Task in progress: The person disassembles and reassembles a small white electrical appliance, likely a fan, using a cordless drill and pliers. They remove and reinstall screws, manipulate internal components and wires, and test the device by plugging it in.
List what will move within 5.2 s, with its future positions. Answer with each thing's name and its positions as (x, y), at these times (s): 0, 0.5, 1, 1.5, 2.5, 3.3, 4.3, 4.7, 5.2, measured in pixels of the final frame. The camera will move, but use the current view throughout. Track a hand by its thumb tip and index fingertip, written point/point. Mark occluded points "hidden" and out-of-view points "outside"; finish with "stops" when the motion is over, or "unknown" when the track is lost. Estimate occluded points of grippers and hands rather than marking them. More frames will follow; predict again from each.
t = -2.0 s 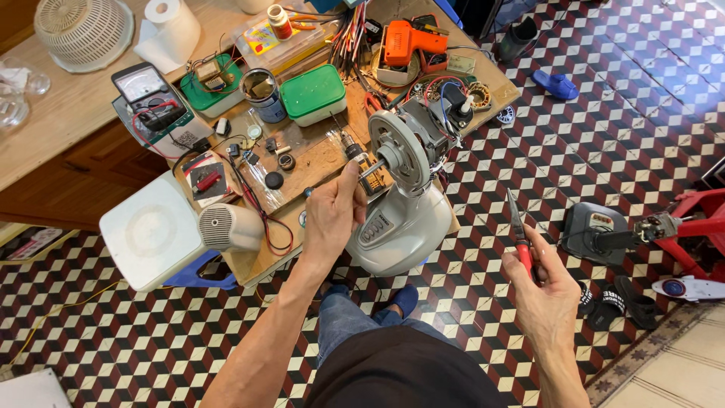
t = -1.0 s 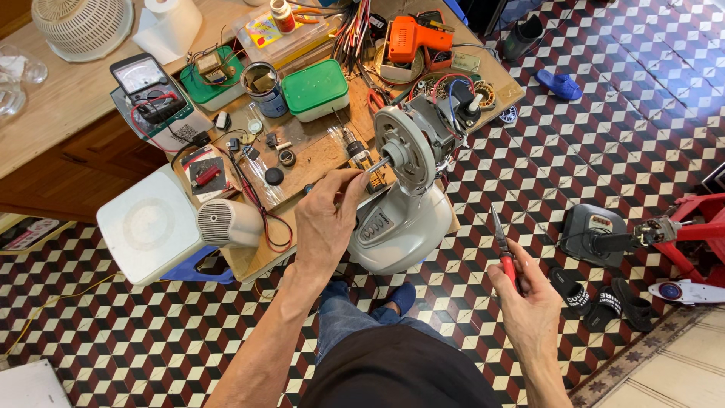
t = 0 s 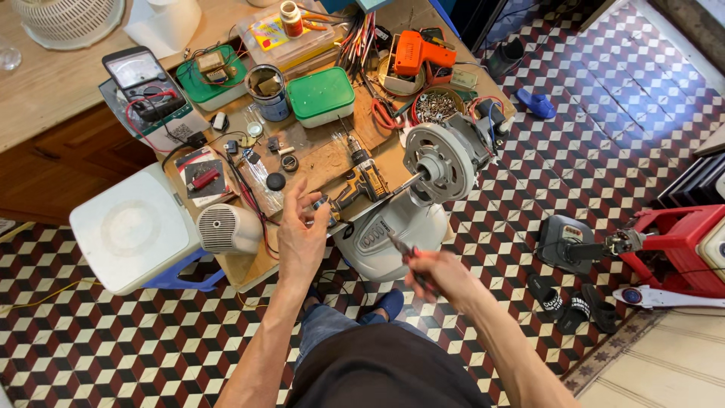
white table fan with exposed motor: (417, 202) (417, 202) (437, 191) (446, 186) (437, 186) (426, 196) (437, 189) stops
red-handled needle-nose pliers: (410, 258) (418, 263) (459, 274) (461, 272) (462, 269) (448, 270) (430, 269) (347, 200) (323, 157)
left hand: (326, 205)/(302, 179) (366, 181)/(361, 162) (407, 172)/(400, 163) (419, 166)/(405, 165) (416, 185)/(402, 138) (413, 181)/(404, 175) (397, 207)/(397, 218) (312, 288)/(312, 285) (281, 263)/(285, 264)
right hand: (407, 254)/(403, 265) (420, 272)/(414, 279) (461, 284)/(452, 281) (464, 281)/(454, 279) (463, 287)/(455, 285) (452, 285)/(439, 283) (430, 276)/(422, 284) (347, 195)/(342, 209) (354, 198)/(360, 203)

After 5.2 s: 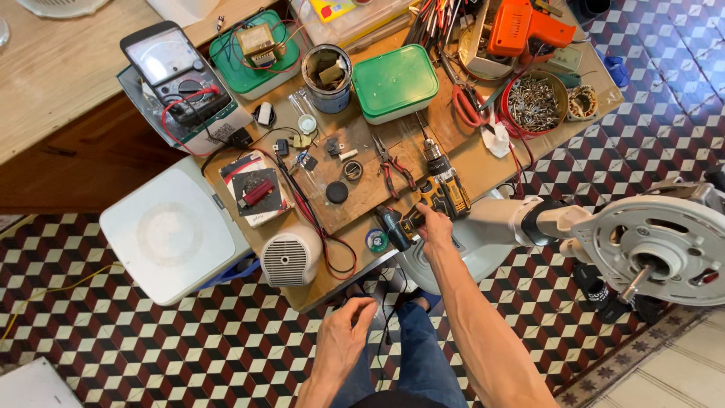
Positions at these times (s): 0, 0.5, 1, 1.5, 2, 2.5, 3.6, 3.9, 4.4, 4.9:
white table fan with exposed motor: (555, 223) (555, 223) (555, 223) (555, 223) (567, 214) (538, 208) (499, 218) stops
yellow and black cordless drill: (436, 195) (463, 202) outside outside outside outside outside outside outside outside
left hand: (370, 307)/(369, 303) (361, 283)/(364, 271) (507, 317)/(536, 348) outside outside outside/(686, 193) (626, 191)/(587, 198) (650, 181)/(596, 194) (646, 183)/(579, 195) (638, 184)/(575, 197)
right hand: (420, 203)/(425, 208) (429, 213)/(428, 215) (558, 403)/(548, 375) outside outside outside (724, 100)/(699, 91) outside/(716, 85) outside/(698, 80) (716, 83)/(686, 83)

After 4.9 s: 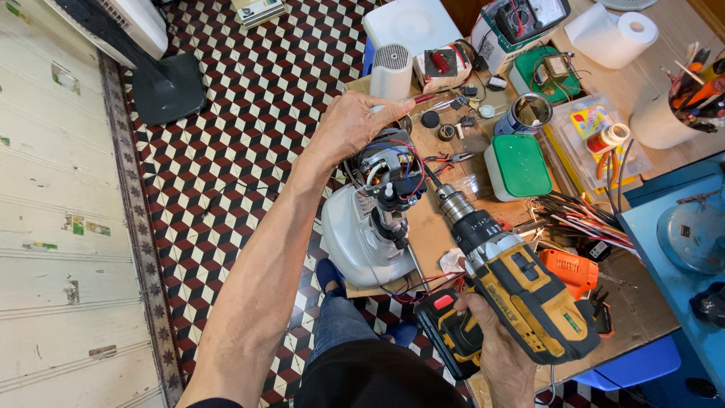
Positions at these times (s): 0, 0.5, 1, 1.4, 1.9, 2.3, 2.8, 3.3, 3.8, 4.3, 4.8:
white table fan with exposed motor: (382, 206) (384, 211) (383, 205) (380, 205) (382, 197) (380, 194) stops
yellow and black cordless drill: (517, 292) (497, 300) (493, 293) (480, 295) (531, 335) (460, 318) (445, 317) (439, 314) (435, 310) (434, 312) (425, 313)
left hand: (408, 107)/(401, 117) (413, 106)/(402, 110) (411, 107)/(402, 107) (414, 103)/(399, 107) (417, 103)/(414, 97) (413, 99)/(410, 98) (411, 100)/(412, 98) (407, 97)/(408, 98) stops
right hand: (474, 296)/(478, 283) (477, 303)/(482, 289) (471, 303)/(474, 290) (475, 308)/(476, 297) (454, 316)/(454, 305) (419, 318)/(419, 312) (404, 315)/(404, 307) (396, 304)/(411, 279) (393, 303)/(412, 275) (395, 303)/(414, 274) (384, 298)/(390, 293)

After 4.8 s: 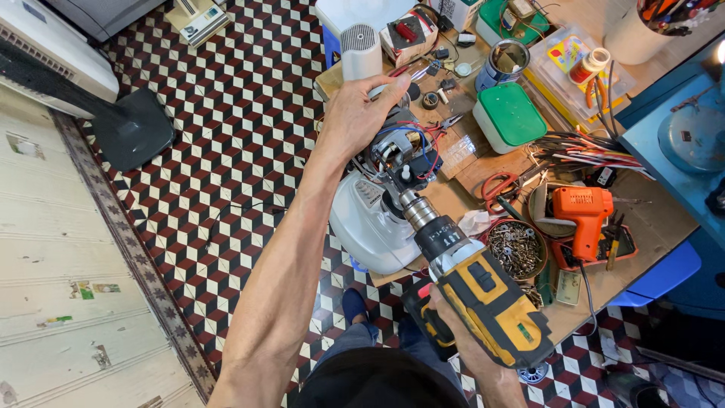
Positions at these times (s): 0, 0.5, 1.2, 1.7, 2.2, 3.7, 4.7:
white table fan with exposed motor: (386, 184) (390, 184) (390, 185) (390, 187) (390, 189) (383, 185) (365, 168)
yellow and black cordless drill: (480, 295) (483, 296) (485, 293) (474, 300) (478, 302) (463, 306) (435, 286)
left hand: (404, 84)/(401, 90) (408, 86)/(401, 89) (405, 83)/(398, 86) (404, 85)/(399, 86) (405, 87)/(400, 89) (396, 75)/(391, 71) (371, 44)/(366, 39)
right hand: (434, 291)/(438, 284) (433, 293)/(431, 278) (437, 292)/(440, 267) (431, 295)/(430, 283) (442, 304)/(443, 287) (420, 310)/(422, 296) (396, 291)/(404, 263)

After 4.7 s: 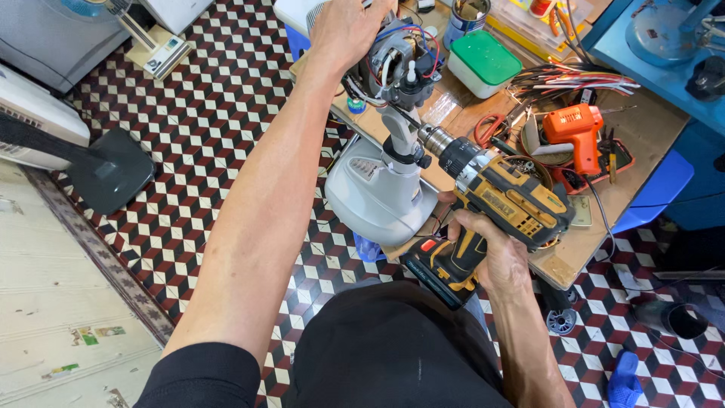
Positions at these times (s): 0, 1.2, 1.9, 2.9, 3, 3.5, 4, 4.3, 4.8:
white table fan with exposed motor: (394, 125) (395, 125) (405, 130) (409, 128) (409, 129) (409, 127) (414, 132) stops
yellow and black cordless drill: (498, 202) (499, 182) (492, 195) (487, 197) (486, 196) (483, 196) (462, 207) (458, 209) (469, 208)
left hand: outside (401, 28)/(379, 41) (401, 39)/(386, 53) (406, 36)/(391, 51) (405, 37)/(390, 52) (405, 36)/(389, 52) (407, 35)/(389, 50) (404, 37)/(384, 52) (402, 42)/(385, 55)
right hand: (461, 216)/(461, 191) (483, 194)/(470, 184) (478, 206)/(462, 197) (472, 205)/(457, 199) (471, 206)/(458, 202) (470, 207)/(457, 202) (458, 228)/(468, 183) (455, 228)/(453, 204) (455, 226)/(462, 189)

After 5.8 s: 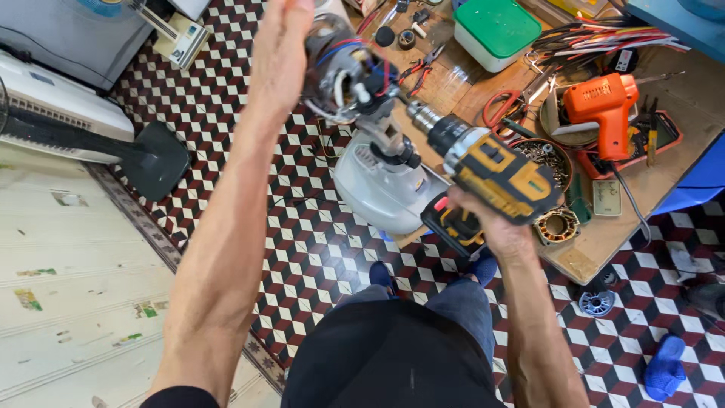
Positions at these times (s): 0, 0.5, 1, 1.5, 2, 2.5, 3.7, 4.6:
white table fan with exposed motor: (374, 125) (382, 118) (379, 118) (382, 117) (381, 139) stops
yellow and black cordless drill: (487, 172) (488, 167) (450, 230) (436, 234) (446, 249) (525, 242) outside (724, 92)
left hand: (304, 2)/outside (347, 114)/(313, 30) (341, 112)/(312, 25) (329, 113)/(315, 33) (322, 136)/(304, 47) (482, 197)/(517, 215) (665, 200)/(627, 177) (509, 235)/(493, 224)
right hand: (453, 192)/(459, 176) (449, 189)/(448, 161) (415, 243)/(418, 217) (395, 246)/(399, 218) (414, 266)/(423, 239) (490, 256)/(494, 243) outside (700, 139)/(709, 140)

